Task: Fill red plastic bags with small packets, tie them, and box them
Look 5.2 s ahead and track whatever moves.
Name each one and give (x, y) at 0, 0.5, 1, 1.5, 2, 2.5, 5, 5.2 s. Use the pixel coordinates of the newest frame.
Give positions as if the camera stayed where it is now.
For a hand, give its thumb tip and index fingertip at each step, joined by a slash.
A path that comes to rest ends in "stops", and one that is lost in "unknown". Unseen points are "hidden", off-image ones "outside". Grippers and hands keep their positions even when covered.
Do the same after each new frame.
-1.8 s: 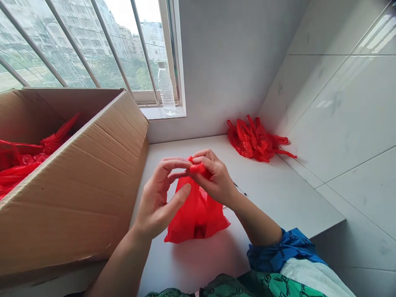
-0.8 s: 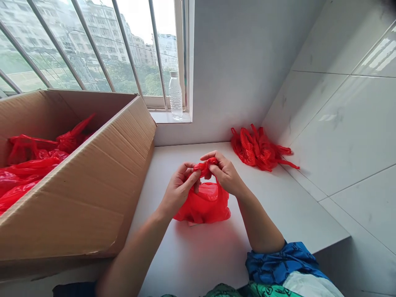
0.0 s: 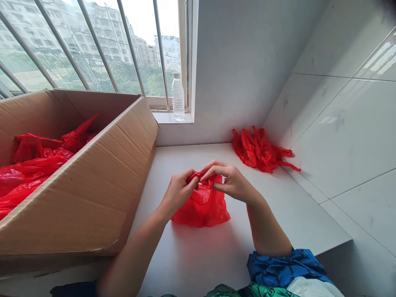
red plastic bag: (200, 205) (197, 198) (195, 195) (201, 201) (198, 205) (200, 209) hidden hidden
left hand: (200, 176)/(199, 183) (175, 159)/(175, 164) (176, 180)/(178, 175) (196, 206)/(199, 184) (198, 214)/(196, 189) (199, 220)/(196, 194) unknown
right hand: (209, 183)/(202, 183) (223, 195)/(219, 195) (232, 200)/(228, 178) (201, 211)/(199, 182) unknown

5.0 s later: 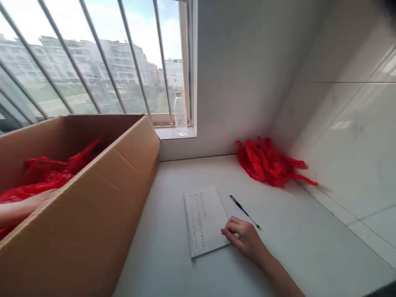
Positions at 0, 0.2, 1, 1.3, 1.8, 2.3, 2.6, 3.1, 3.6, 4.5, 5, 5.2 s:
red plastic bag: hidden (256, 160) (255, 161) (243, 176) (206, 214) (213, 210) (202, 211) (209, 219) (207, 219) (211, 223) stops
right hand: (225, 229)/(227, 240) (226, 224)/(227, 233) (256, 177)/(258, 172) (261, 175)/(255, 174) (220, 210)/(223, 215) (219, 210)/(219, 209) (235, 203)/(233, 206) (222, 208)/(222, 210) (232, 205)/(234, 196) (226, 234)/(220, 201) (218, 224)/(219, 219) (225, 231)/(217, 210)

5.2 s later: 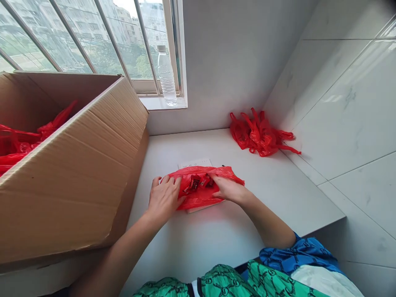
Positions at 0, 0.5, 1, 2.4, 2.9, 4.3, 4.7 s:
left hand: (183, 194)/(181, 185) (188, 186)/(190, 176) (181, 174)/(186, 171) (187, 192)/(185, 189) (188, 183)/(189, 184) (190, 194)/(191, 184) (188, 191)/(191, 180)
right hand: (214, 194)/(207, 178) (208, 177)/(205, 181) (213, 165)/(209, 166) (206, 179)/(204, 180) (195, 190)/(194, 183) (213, 179)/(210, 183) (212, 178)/(210, 182)

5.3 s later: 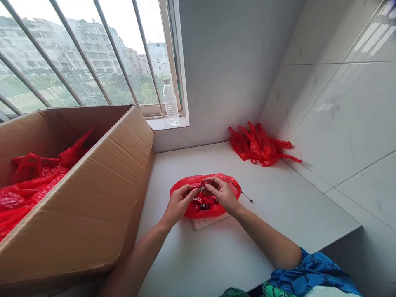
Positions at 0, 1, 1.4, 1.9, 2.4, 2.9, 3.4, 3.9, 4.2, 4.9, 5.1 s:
red plastic bag: (204, 197) (207, 196) (202, 182) (197, 190) (204, 191) (203, 194) (198, 195) (201, 191) (206, 190) (202, 197) (202, 197)
left hand: (199, 190)/(200, 193) (181, 206)/(181, 209) (161, 153)/(162, 154) (193, 169)/(196, 158) (204, 179)/(205, 184) (193, 164)/(199, 174) (193, 167)/(196, 165) (177, 174)/(169, 167) (205, 183)/(204, 175) (200, 191)/(200, 182) (200, 192)/(201, 184)
right hand: (206, 185)/(204, 183) (234, 184)/(238, 189) (235, 147)/(234, 146) (191, 170)/(188, 165) (200, 163)/(199, 166) (206, 171)/(201, 171) (212, 172)/(224, 181) (239, 187)/(234, 183) (202, 198)/(202, 170) (199, 202)/(201, 179) (199, 202)/(200, 180)

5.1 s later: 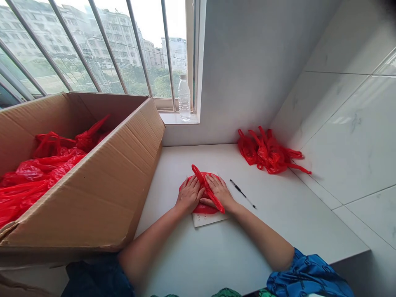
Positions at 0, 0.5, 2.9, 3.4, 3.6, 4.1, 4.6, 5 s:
red plastic bag: (205, 194) (208, 205) hidden hidden (88, 134) stops
red plastic bag: hidden hidden (251, 144) (245, 149) (245, 149) (207, 177) (210, 200) (204, 188)
left hand: (204, 189)/(205, 181) (201, 193)/(202, 192) unknown
right hand: (201, 199)/(205, 177) (206, 201)/(206, 195) (237, 165)/(236, 162) (245, 156)/(249, 156) (244, 155)/(247, 154) (226, 168)/(219, 165) (218, 195)/(215, 186) (229, 180)/(227, 182)

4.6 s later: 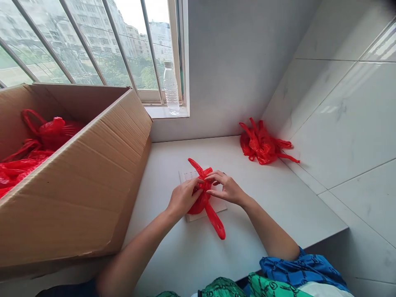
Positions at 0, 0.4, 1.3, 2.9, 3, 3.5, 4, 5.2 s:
red plastic bag: (200, 196) (193, 184) (190, 184) (196, 189) stops
left hand: (202, 190)/(204, 186) (177, 176)/(182, 171) (170, 172)/(172, 169) (183, 196)/(179, 190) (183, 201)/(180, 189) (186, 184)/(190, 183) (179, 185)/(184, 182) (184, 187)/(191, 182)
right hand: (209, 189)/(206, 181) (220, 174)/(218, 176) (233, 166)/(234, 165) (208, 189)/(208, 186) (211, 194)/(208, 188) (212, 182)/(207, 180) (200, 193)/(196, 193) (199, 181)/(197, 184)

